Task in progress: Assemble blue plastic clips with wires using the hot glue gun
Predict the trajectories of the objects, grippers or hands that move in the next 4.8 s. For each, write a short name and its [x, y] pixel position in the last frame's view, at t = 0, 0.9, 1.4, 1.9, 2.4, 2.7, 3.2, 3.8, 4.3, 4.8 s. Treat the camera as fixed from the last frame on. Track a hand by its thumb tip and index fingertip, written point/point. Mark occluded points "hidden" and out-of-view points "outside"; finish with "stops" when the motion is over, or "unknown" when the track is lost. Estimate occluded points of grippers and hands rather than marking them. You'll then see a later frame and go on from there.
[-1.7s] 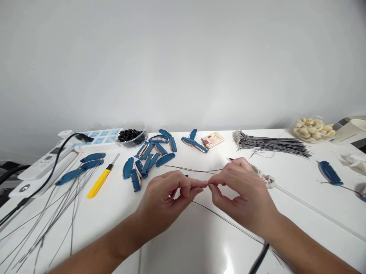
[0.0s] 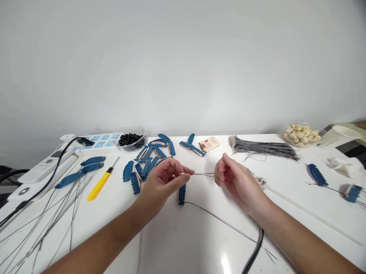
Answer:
white hot glue gun with orange trigger: [259, 181] [252, 185] [250, 174] [279, 179] [222, 178] [222, 182] [224, 183] [226, 186] stops
blue plastic clip with attached wires: [182, 193] [182, 193] [182, 193] [181, 194] [184, 185] [186, 187] stops
left hand: [192, 174]/[180, 175] [183, 167]/[186, 163] [182, 171]/[182, 167] [184, 188]/[170, 193] [183, 183]/[175, 190] [184, 183]/[175, 191] [183, 182]/[172, 192] [183, 185]/[171, 196] [185, 185]/[174, 196] [185, 184]/[175, 195]
right hand: [225, 152]/[225, 174] [255, 201]/[264, 215] [239, 184]/[256, 201] [255, 187]/[249, 186] [217, 193]/[209, 191] [212, 199]/[210, 200] [210, 194]/[209, 199] [208, 194]/[210, 202] [206, 193]/[211, 202] [206, 193]/[215, 205]

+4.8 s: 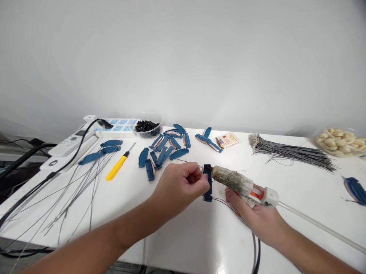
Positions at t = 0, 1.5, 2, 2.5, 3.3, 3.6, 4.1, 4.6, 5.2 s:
white hot glue gun with orange trigger: [248, 188] [246, 188] [247, 189] [245, 188] [246, 187] [250, 176] [298, 179] [284, 180] [284, 176]
blue plastic clip with attached wires: [208, 183] [206, 182] [207, 182] [206, 182] [205, 181] [202, 176] [200, 184] [201, 190] [204, 204]
thin gray two-strand wire: [229, 170] [229, 170] [229, 170] [229, 170] [229, 170] [229, 170] [229, 170] [229, 170] [195, 172]
left hand: [204, 179]/[193, 188] [202, 178]/[192, 187] [202, 178]/[192, 188] [202, 177]/[192, 187] [200, 176]/[190, 184] [197, 172]/[187, 180] [196, 179]/[187, 184] [198, 185]/[189, 191] [199, 199]/[192, 204]
right hand: [226, 191]/[233, 205] [226, 193]/[236, 211] [227, 193]/[237, 208] [227, 192]/[235, 206] [230, 190]/[231, 199] [235, 181]/[231, 195] [292, 176]/[282, 186] [287, 181]/[297, 198] [198, 172]/[201, 172]

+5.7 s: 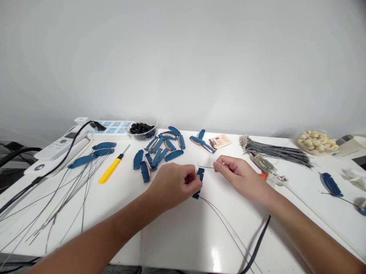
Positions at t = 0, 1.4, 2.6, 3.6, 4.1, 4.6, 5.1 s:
blue plastic clip with attached wires: [198, 183] [206, 179] [212, 180] [212, 180] [208, 178] stops
thin gray two-strand wire: [213, 167] [218, 171] [227, 176] [222, 175] [227, 171] [227, 164] [227, 164]
left hand: [195, 179]/[185, 185] [212, 177]/[208, 174] [220, 195]/[217, 176] [218, 196]/[216, 175] [218, 192]/[212, 174] [215, 189]/[212, 174] [214, 189]/[213, 174]
right hand: [214, 162]/[220, 174] [221, 178]/[214, 180] [227, 181]/[221, 181] [226, 182]/[223, 185] [226, 178]/[226, 171] [220, 181]/[219, 183] [220, 182]/[220, 185]

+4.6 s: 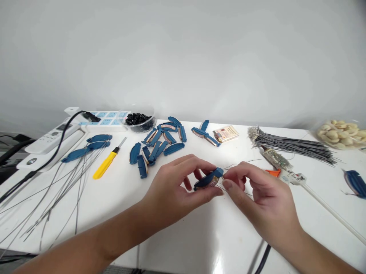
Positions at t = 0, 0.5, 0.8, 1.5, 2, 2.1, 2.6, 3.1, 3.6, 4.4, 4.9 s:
blue plastic clip with attached wires: [209, 180] [209, 180] [209, 180] [210, 181] [211, 179] [212, 179] [215, 183] [217, 178] [214, 180] [209, 189] [208, 189]
thin gray two-strand wire: [237, 164] [237, 164] [243, 163] [243, 163] [236, 168] [237, 175] [243, 180] [242, 181] [242, 184] [237, 194] [236, 193]
left hand: [219, 191]/[216, 173] [219, 191]/[217, 174] [218, 192]/[217, 175] [220, 192]/[218, 175] [222, 190]/[219, 172] [222, 191]/[220, 174] [226, 190]/[223, 173] [224, 190]/[225, 172] [222, 191]/[232, 181] [203, 198]/[206, 202] [210, 204]/[205, 203]
right hand: [226, 182]/[225, 185] [226, 183]/[226, 187] [222, 182]/[224, 186] [224, 185]/[226, 188] [232, 172]/[227, 167] [230, 175]/[225, 175] [226, 178]/[225, 187] [226, 178]/[224, 183] [225, 182]/[223, 185] [215, 195]/[216, 202] [215, 193]/[214, 198]

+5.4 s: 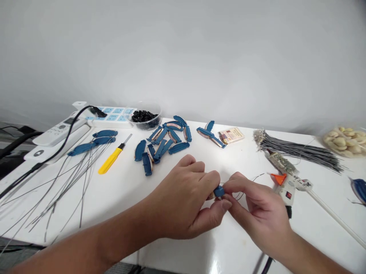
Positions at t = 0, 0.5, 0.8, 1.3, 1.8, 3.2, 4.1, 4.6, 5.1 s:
blue plastic clip with attached wires: [217, 192] [218, 192] [216, 191] [217, 190] [218, 187] [217, 187] [216, 185] [215, 183] [220, 191]
thin gray two-strand wire: [242, 195] [242, 195] [242, 194] [245, 197] [248, 195] [247, 194] [248, 192] [251, 194] hidden
left hand: [225, 204]/[212, 204] [227, 201]/[213, 203] [226, 200]/[211, 203] [229, 200]/[216, 204] [229, 197]/[221, 202] [228, 197]/[218, 202] [215, 195]/[225, 195] [220, 190]/[233, 190] [227, 186]/[224, 199]
right hand: [223, 197]/[221, 199] [225, 197]/[222, 198] [224, 194]/[221, 197] [225, 193]/[223, 196] [225, 190]/[226, 199] [225, 190]/[226, 198] [226, 191]/[227, 194] [224, 186]/[218, 186] [230, 178]/[228, 189]

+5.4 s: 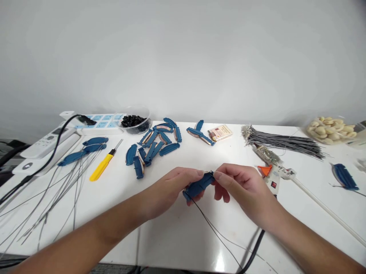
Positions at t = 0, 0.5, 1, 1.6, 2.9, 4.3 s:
blue plastic clip with attached wires: [198, 187] [197, 190] [200, 184] [201, 187] [204, 196] [206, 200]
thin gray two-strand wire: hidden hidden hidden [234, 181] [231, 202] [227, 188]
left hand: [205, 172]/[203, 199] [206, 170]/[206, 203] [205, 163]/[209, 197] [207, 167]/[209, 199] [217, 188]/[215, 202] [214, 220]/[197, 207]
right hand: [213, 174]/[212, 191] [213, 173]/[211, 194] [216, 177]/[215, 189] [216, 177]/[212, 188] [215, 179]/[210, 177] [213, 200]/[211, 191]

